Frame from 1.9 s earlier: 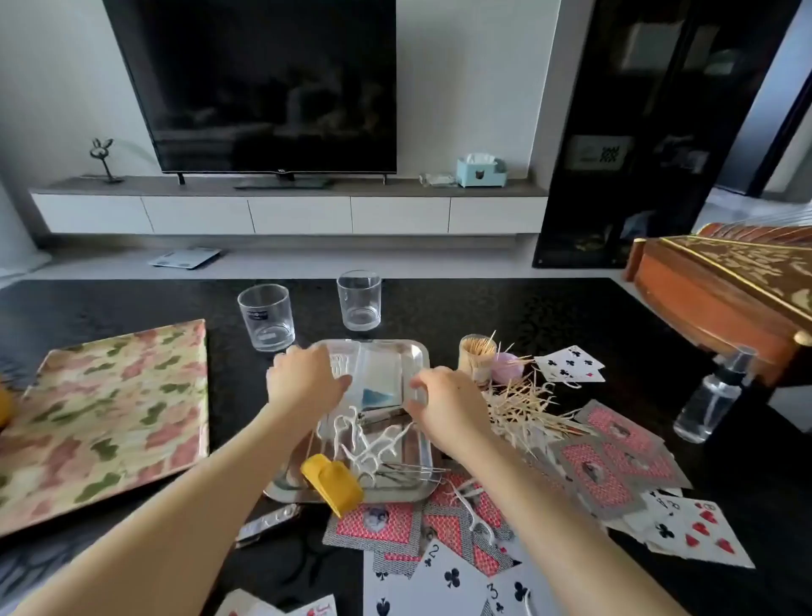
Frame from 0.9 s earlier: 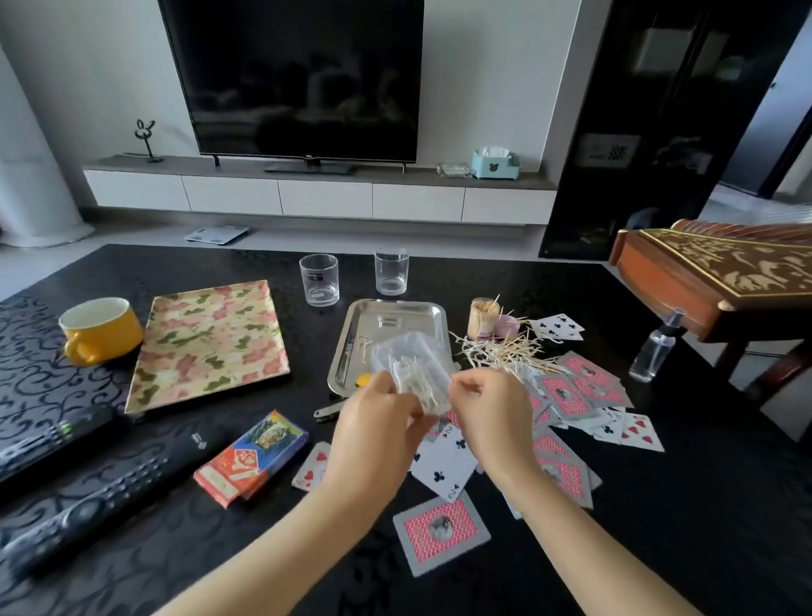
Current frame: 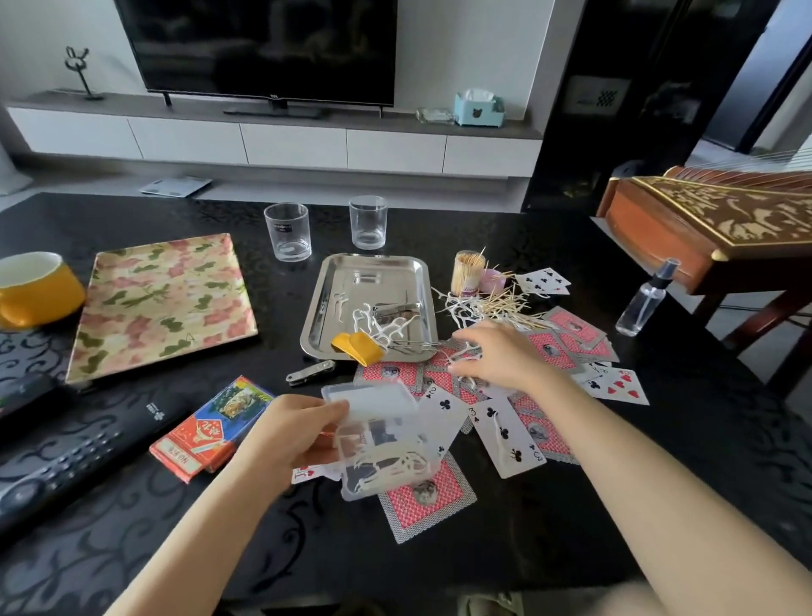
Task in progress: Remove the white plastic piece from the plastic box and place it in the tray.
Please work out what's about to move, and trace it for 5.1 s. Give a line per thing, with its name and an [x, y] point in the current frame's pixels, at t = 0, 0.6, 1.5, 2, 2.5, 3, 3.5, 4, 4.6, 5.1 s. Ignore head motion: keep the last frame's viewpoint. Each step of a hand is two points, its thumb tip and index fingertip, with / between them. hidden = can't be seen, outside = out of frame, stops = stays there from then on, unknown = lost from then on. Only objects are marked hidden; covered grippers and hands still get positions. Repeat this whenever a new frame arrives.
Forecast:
white floss pick: [466, 356] [459, 361] [479, 385] [469, 369] [454, 358] hidden hidden hidden hidden hidden
bunch of white floss picks: [382, 326] [382, 326] [382, 326] [382, 326] [382, 326] [382, 326] [374, 325] [363, 313] [367, 313] [368, 366]
left hand: [348, 409]/[351, 420] [335, 397]/[334, 425] [344, 395]/[331, 429] [338, 399]/[333, 419] [338, 390]/[339, 408] [332, 399]/[338, 399] [298, 340]/[307, 339] [317, 313]/[325, 310] [291, 308]/[302, 306] [310, 351]/[322, 342]
right hand: [447, 364]/[454, 334] [466, 362]/[486, 369] [487, 404]/[518, 427] [484, 369]/[499, 383] [472, 371]/[485, 375] [411, 418]/[417, 424] [388, 317]/[408, 331] [352, 326]/[370, 316] [368, 318]/[370, 308] [369, 394]/[362, 385]

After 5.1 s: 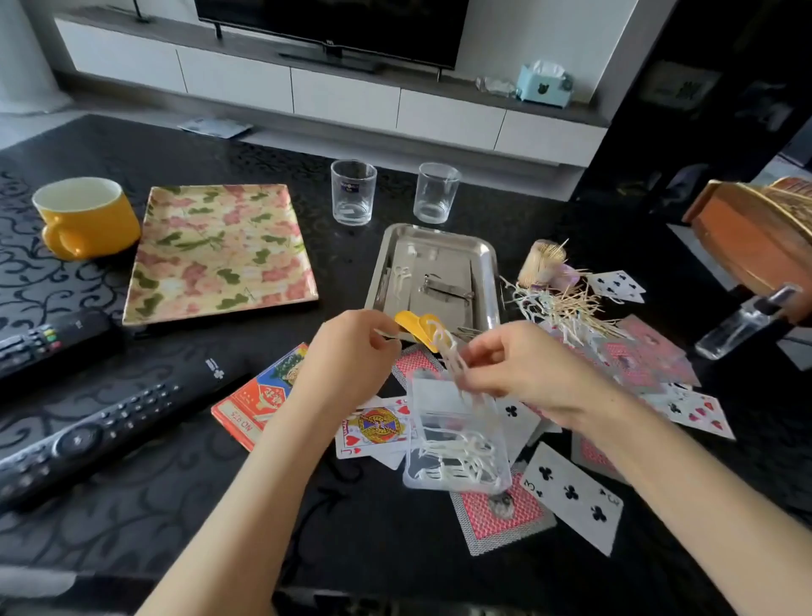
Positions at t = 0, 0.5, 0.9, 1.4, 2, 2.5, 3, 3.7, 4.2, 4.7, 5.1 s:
clear plastic hinged box: [454, 434] [454, 434] [474, 450] [469, 448] stops
bunch of white floss picks: [449, 356] [457, 444] [477, 462] [474, 472] hidden hidden hidden hidden hidden hidden hidden
wooden toothpick: hidden hidden hidden hidden hidden hidden hidden hidden [587, 313] [599, 301] [580, 243]
left hand: [388, 330]/[398, 321] [409, 398]/[438, 406] [455, 448]/[469, 442] [465, 446]/[461, 448] [425, 337]/[423, 347] [394, 284]/[398, 283] [395, 286]/[394, 281] [485, 334]/[478, 335] [485, 437]/[477, 434] [509, 390]/[486, 398] [525, 247]/[521, 263]
right hand: [453, 389]/[446, 377] [472, 428]/[447, 418] [489, 434]/[460, 429] [492, 464]/[478, 467] [500, 385]/[484, 376] [576, 320]/[567, 324] [564, 305]/[560, 274] [574, 314]/[565, 306] [623, 319]/[608, 322] [607, 309]/[607, 337] [608, 250]/[604, 246]

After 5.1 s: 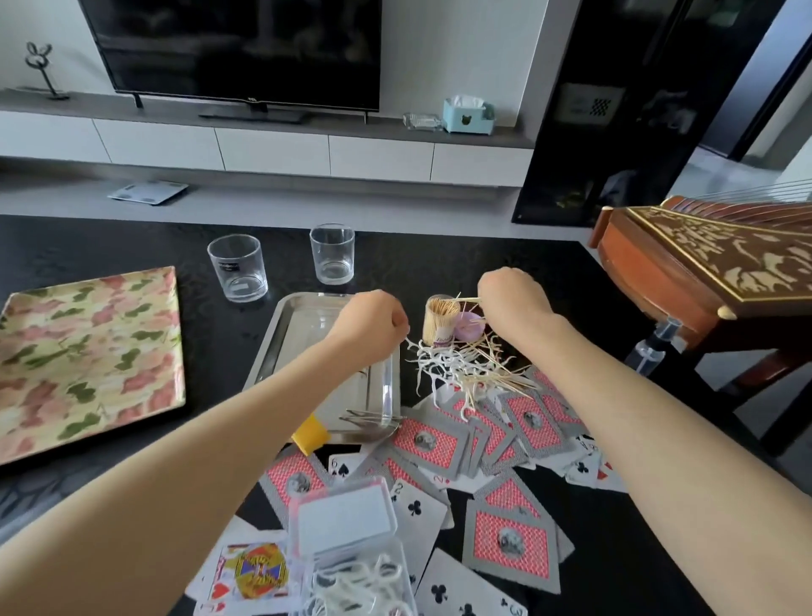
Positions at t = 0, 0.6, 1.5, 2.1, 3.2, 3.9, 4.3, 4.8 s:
wooden toothpick: [464, 300] [441, 293] hidden hidden hidden hidden hidden hidden
small bunch of white floss picks: [438, 362] [438, 362] [464, 381] [479, 381] [344, 527] [367, 535] [359, 573] [333, 554]
left hand: [399, 317]/[401, 332] [440, 309]/[436, 308] [447, 385]/[448, 370] [459, 375]/[464, 372] [337, 531]/[334, 545] [353, 563]/[358, 555] [357, 529]/[340, 562] [320, 545]/[319, 552]
right hand: [490, 305]/[489, 299] [462, 311]/[439, 298] [481, 387]/[483, 380] [497, 376]/[496, 381] [363, 506]/[355, 526] [451, 498]/[446, 510] [424, 540]/[421, 560] [348, 575]/[336, 537]

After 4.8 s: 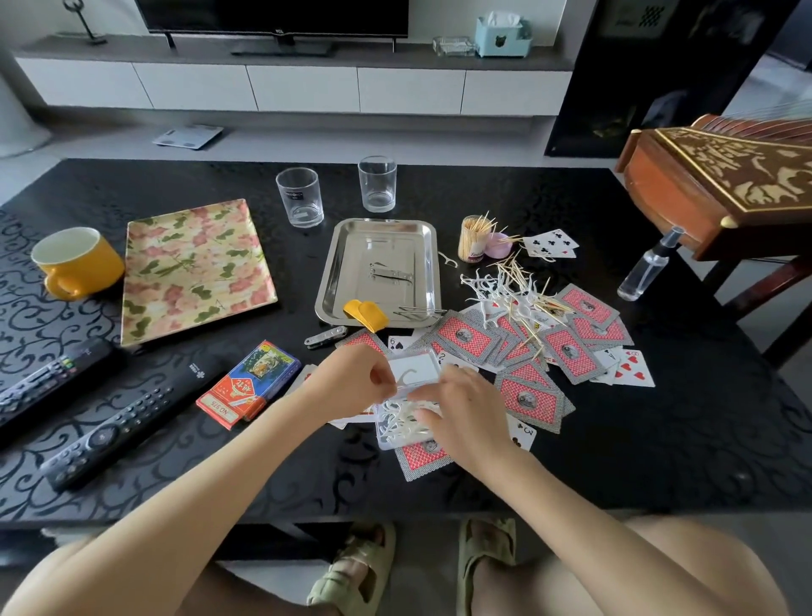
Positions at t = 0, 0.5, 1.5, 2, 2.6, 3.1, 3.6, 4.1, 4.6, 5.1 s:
white floss pick: [448, 259] [448, 259] [451, 264] [453, 266] [475, 270] hidden hidden hidden hidden hidden
bunch of white floss picks: [488, 290] [488, 290] [469, 281] [492, 290] [542, 246] [491, 327] [458, 372] [434, 360] [427, 399] hidden
left hand: [391, 381]/[390, 387] [401, 384]/[402, 388] [449, 260]/[450, 258] [451, 250]/[456, 245] [477, 265]/[464, 269] [446, 373]/[438, 373] [370, 376]/[392, 362] [394, 391]/[407, 384] [409, 406]/[416, 382] [405, 412]/[417, 390]
right hand: [411, 396]/[401, 378] [410, 419]/[417, 412] [486, 283]/[478, 282] [491, 288]/[490, 288] [531, 251]/[534, 263] [494, 327]/[489, 325] [448, 396]/[444, 392] [424, 376]/[428, 380] [448, 386]/[437, 388] [442, 409]/[419, 364]

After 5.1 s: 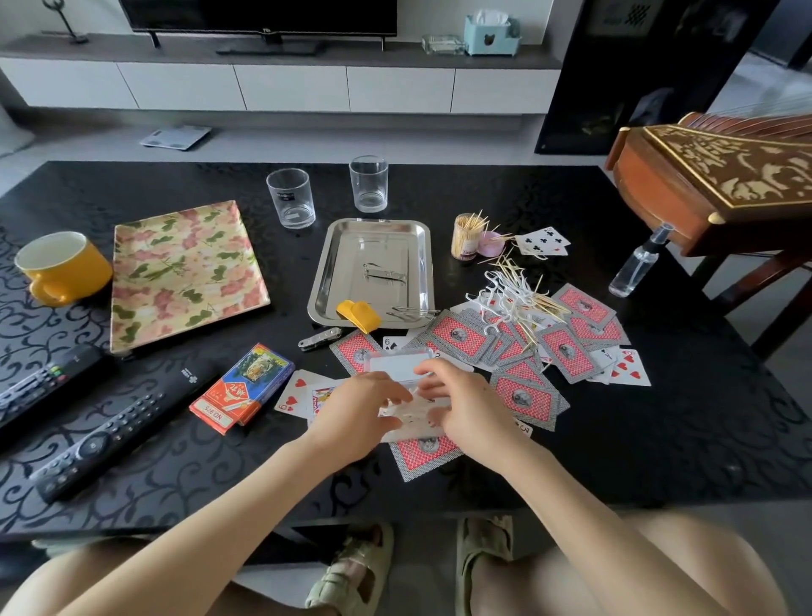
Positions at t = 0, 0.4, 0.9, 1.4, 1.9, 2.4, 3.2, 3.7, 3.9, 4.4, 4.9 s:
bunch of white floss picks: [495, 302] [495, 302] [495, 302] [495, 302] [491, 284] [500, 268] [406, 347] [394, 395] [410, 401] [409, 408] hidden
left hand: [401, 412]/[413, 390] [387, 408]/[405, 381] [412, 408]/[413, 388] [433, 320]/[437, 317] [462, 294]/[465, 291] [461, 283]/[465, 281] [370, 354]/[386, 342] [361, 384]/[382, 368] [387, 387]/[397, 358] [382, 403]/[403, 381] [394, 396]/[387, 385]
right hand: [438, 409]/[414, 364] [438, 409]/[409, 376] [425, 398]/[429, 383] [490, 312]/[509, 303] [485, 292]/[510, 296] [504, 277]/[509, 287] [418, 356]/[418, 356] [413, 367]/[391, 369] [439, 362]/[408, 353] [440, 406]/[436, 401] [440, 382]/[431, 364]

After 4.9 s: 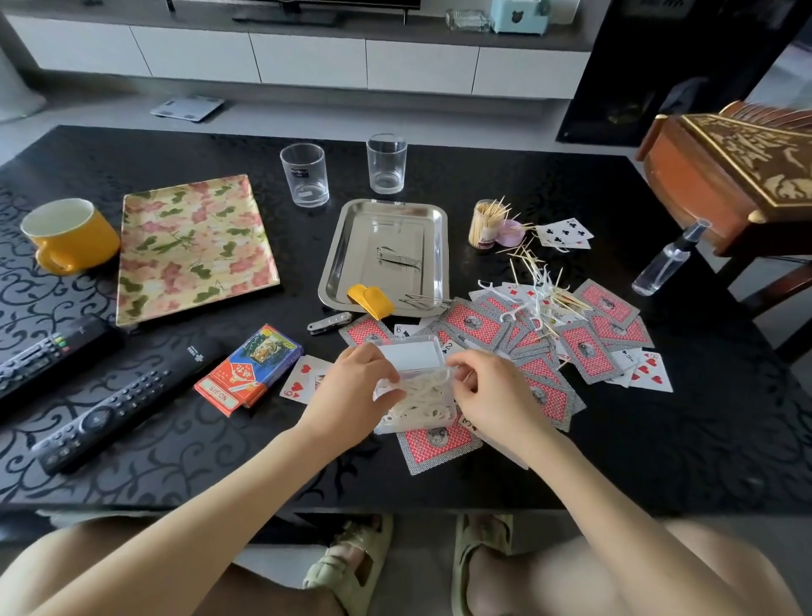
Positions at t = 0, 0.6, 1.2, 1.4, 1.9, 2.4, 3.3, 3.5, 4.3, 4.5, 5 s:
small bunch of white floss picks: [514, 305] [514, 305] [514, 305] [514, 305] [518, 309] [535, 298] [543, 289] [552, 277] [476, 331] [429, 374] [395, 393]
left hand: [405, 386]/[397, 375] [401, 396]/[400, 387] [406, 355]/[414, 352] [455, 301]/[460, 299] [491, 285]/[502, 277] [508, 275]/[505, 285] [524, 296]/[510, 298] [522, 286]/[519, 301] [415, 389]/[430, 386] [408, 397]/[417, 394] [355, 373]/[384, 367]
right hand: [453, 374]/[444, 356] [435, 376]/[434, 374] [465, 346]/[465, 344] [534, 301]/[534, 301] [529, 300]/[536, 310] [551, 295]/[551, 303] [547, 285]/[549, 290] [560, 272]/[557, 278] [481, 351]/[483, 330] [433, 382]/[431, 367] [412, 395]/[401, 386]

